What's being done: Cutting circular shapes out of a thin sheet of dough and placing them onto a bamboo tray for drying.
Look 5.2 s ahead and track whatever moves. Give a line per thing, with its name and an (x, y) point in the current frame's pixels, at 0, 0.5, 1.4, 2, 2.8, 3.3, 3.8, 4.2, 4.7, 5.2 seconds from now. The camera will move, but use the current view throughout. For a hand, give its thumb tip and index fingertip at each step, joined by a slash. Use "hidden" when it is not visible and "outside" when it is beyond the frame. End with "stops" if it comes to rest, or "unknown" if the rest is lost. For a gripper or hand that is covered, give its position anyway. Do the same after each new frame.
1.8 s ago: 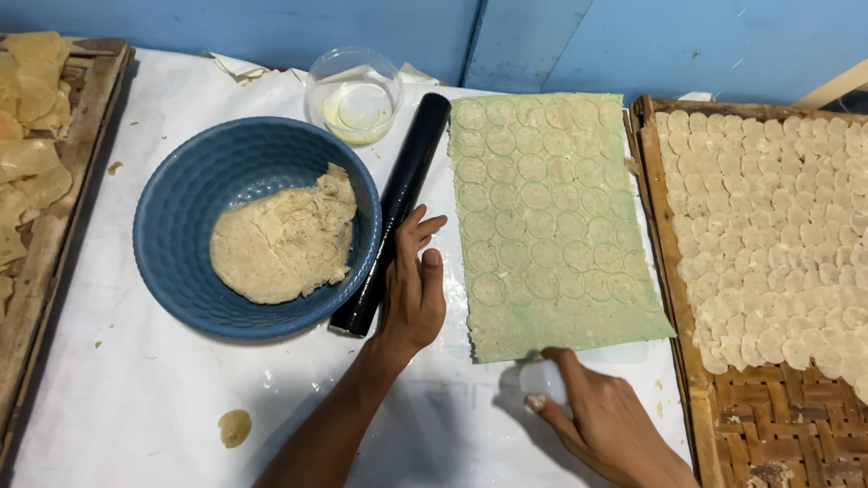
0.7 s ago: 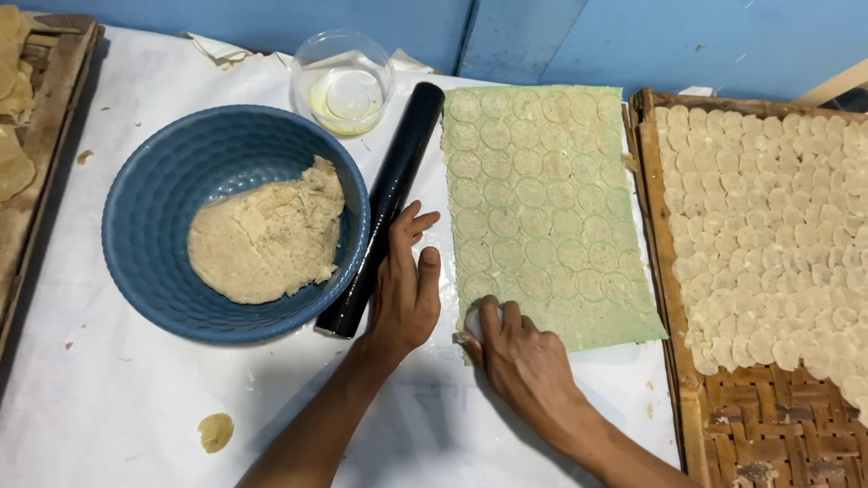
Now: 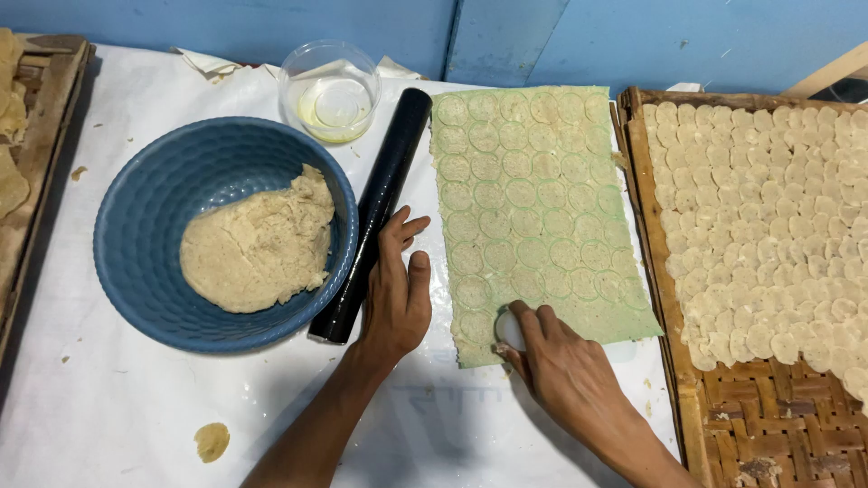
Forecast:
small white round cutter: (510, 329) (509, 325) (543, 326) (589, 319) (580, 323) (654, 316) (676, 313) (609, 321) (590, 323) (651, 346)
left hand: (421, 254)/(407, 210) (423, 255)/(410, 210) (423, 256)/(410, 212) (423, 259)/(410, 214) (438, 260)/(414, 213) (508, 374)/(516, 274) (493, 361)/(465, 235) (494, 348)/(463, 233) (490, 350)/(459, 239) (500, 355)/(464, 242)
right hand: (502, 346)/(519, 302) (498, 337)/(523, 312) (530, 334)/(560, 318) (580, 329)/(597, 304) (568, 333)/(591, 320) (650, 319)/(667, 323) (665, 315)/(688, 304) (599, 331)/(614, 298) (582, 325)/(605, 311) (647, 346)/(664, 328)

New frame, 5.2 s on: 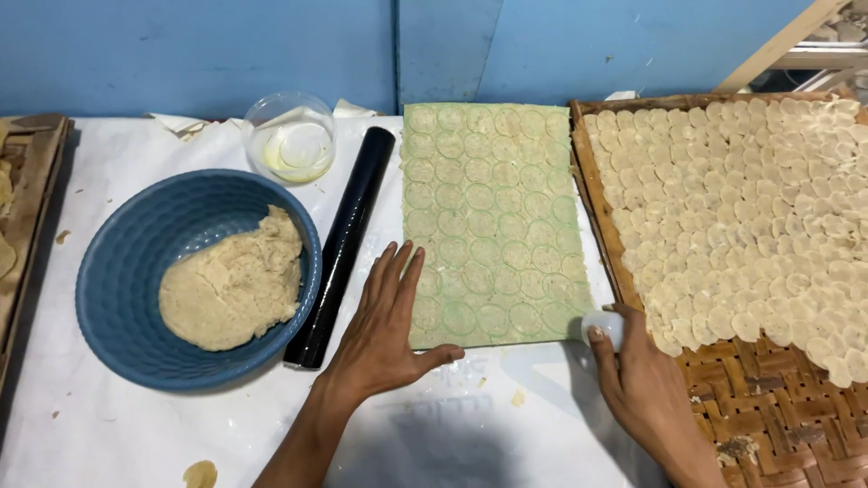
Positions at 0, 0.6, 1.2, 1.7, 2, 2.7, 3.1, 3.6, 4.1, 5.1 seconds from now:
small white round cutter: (602, 329) (645, 259) (626, 249) stops
bunch of dough scraps: hidden hidden hidden hidden (395, 303) (400, 323) (417, 256) (402, 263) (406, 226) (410, 208)
left hand: (464, 353)/(419, 251) (502, 374)/(493, 327) (345, 293)/(355, 243) (337, 293)/(348, 238) (341, 294)/(349, 238) (343, 293)/(351, 238) (339, 292)/(347, 235) (337, 292)/(348, 235) (342, 289)/(351, 239) (348, 288)/(354, 239)
right hand: (600, 331)/(616, 313) (631, 265)/(668, 221) (422, 303)/(407, 283) (416, 307)/(396, 288) (411, 315)/(403, 307) (411, 324)/(413, 321) (423, 259)/(417, 257) (407, 274)/(404, 258) (410, 226)/(414, 228) (411, 212)/(413, 210)

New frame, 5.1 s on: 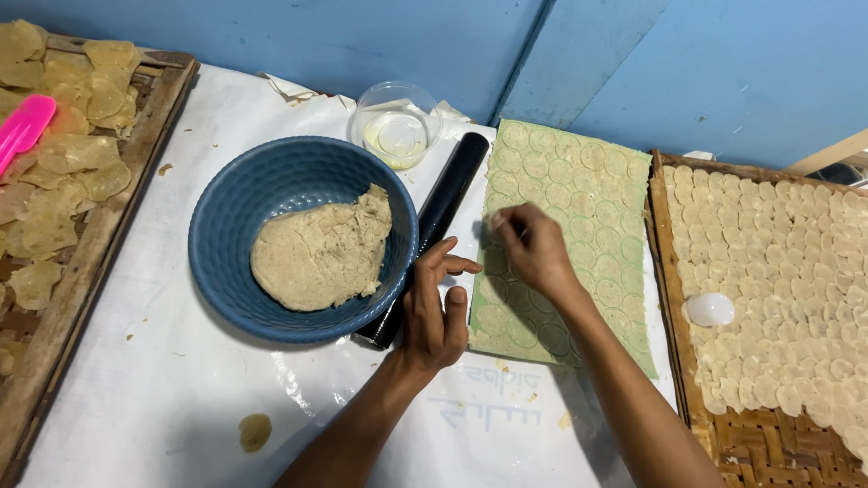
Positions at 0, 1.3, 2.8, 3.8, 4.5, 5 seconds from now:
bunch of dough scraps: (494, 222) (498, 171) (465, 132) (368, 299) (340, 229) hidden
left hand: (455, 287)/(459, 241) (466, 283)/(463, 239) (477, 280)/(470, 250) (462, 279)/(480, 253) (445, 279)/(450, 249) (457, 282)/(445, 247)
right hand: (496, 226)/(495, 225) (507, 179)/(498, 168) (490, 149)/(467, 138) (390, 303)/(385, 304) (373, 239)/(349, 228) (363, 232)/(357, 218)

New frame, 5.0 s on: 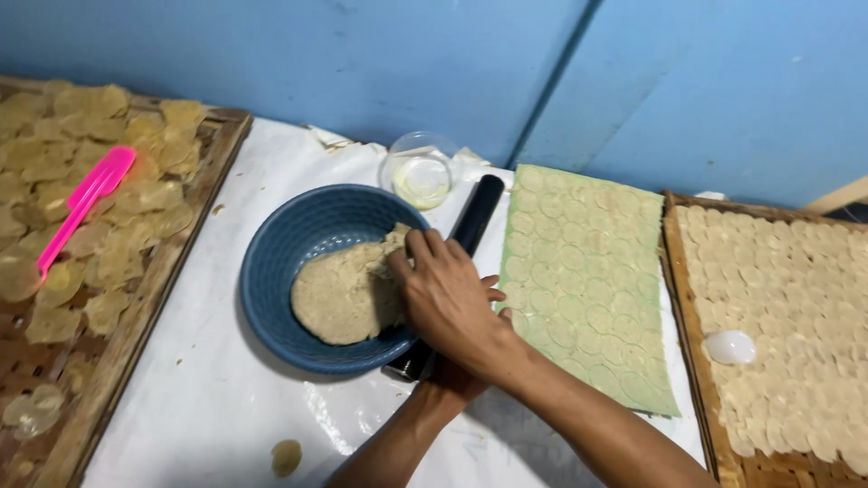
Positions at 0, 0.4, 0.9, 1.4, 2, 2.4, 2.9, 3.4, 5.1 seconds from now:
green board with dough sheet: (586, 282) (586, 282) (603, 326) (634, 338) (624, 332) (634, 354) (627, 357) (632, 367) hidden
left hand: (489, 321)/(478, 286) (512, 340)/(499, 298) (537, 335)/(488, 315) (571, 322)/(530, 325) (552, 304)/(543, 325) (565, 319)/(582, 321) (553, 334)/(566, 336) (554, 339)/(568, 350) unknown
right hand: (404, 273)/(398, 260) (630, 409)/(643, 369) outside/(731, 471) outside/(740, 486) outside/(725, 484) outside/(727, 471) (579, 404)/(565, 371) (586, 409)/(586, 387) outside

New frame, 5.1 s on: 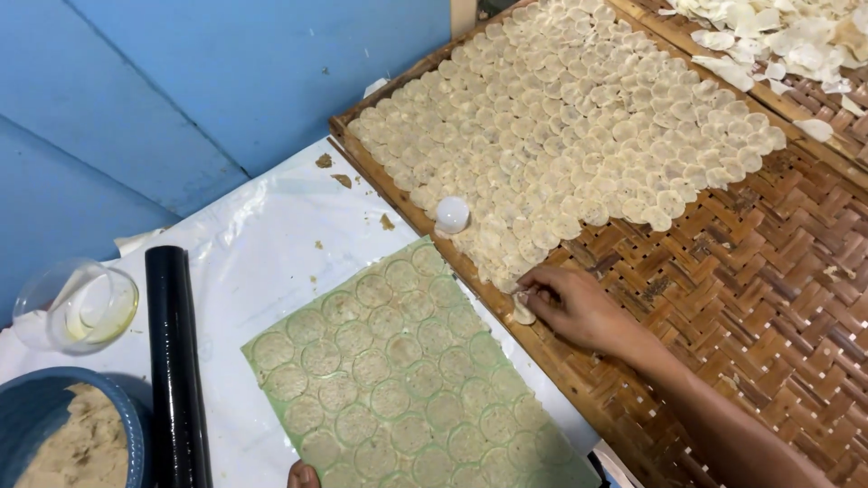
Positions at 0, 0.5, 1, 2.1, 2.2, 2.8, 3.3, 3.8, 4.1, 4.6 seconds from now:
green board with dough sheet: hidden (446, 408) (447, 403) (455, 391) (453, 388) (451, 377) stops
thin dough disc: (522, 312) (505, 316) (507, 298) (509, 298) (509, 298) hidden hidden hidden hidden hidden
thin dough disc: (320, 449) (320, 449) (320, 449) (320, 449) (320, 449) (320, 449) (315, 438) (329, 432) (329, 442) (446, 378)
right hand: (531, 302)/(522, 295) (514, 309)/(509, 305) (518, 295)/(513, 281) (537, 286)/(514, 264) (534, 281)/(518, 254) (382, 424)/(351, 400) (366, 424)/(353, 409) (361, 419)/(362, 407) (362, 428)/(361, 419) (477, 369)/(463, 360)

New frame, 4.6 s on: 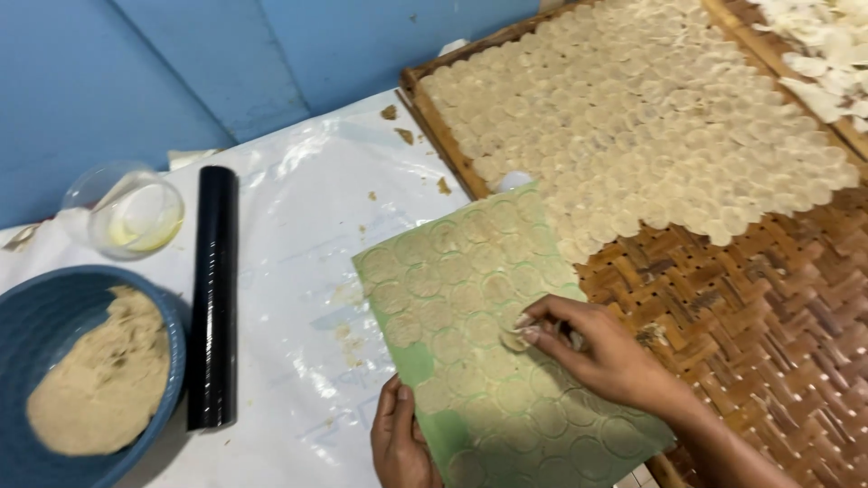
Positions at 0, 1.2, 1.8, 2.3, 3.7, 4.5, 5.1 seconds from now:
thin dough disc: (515, 338) (596, 266) (571, 271) (571, 271) (571, 271) hidden hidden
thin dough disc: (403, 329) (403, 329) (403, 329) (403, 329) (428, 343) (608, 260) (593, 261)
left hand: (403, 393)/(416, 371) (397, 408)/(404, 391) (398, 394)/(410, 372) (398, 393)/(416, 367) (405, 396)/(421, 370) (408, 398)/(415, 377) (406, 392)/(418, 365)
right hand: (537, 338)/(523, 327) (602, 268)/(603, 257) (531, 321)/(519, 295) (433, 355)/(415, 324) (455, 348)/(447, 328) (624, 265)/(626, 250) (541, 308)/(531, 283)

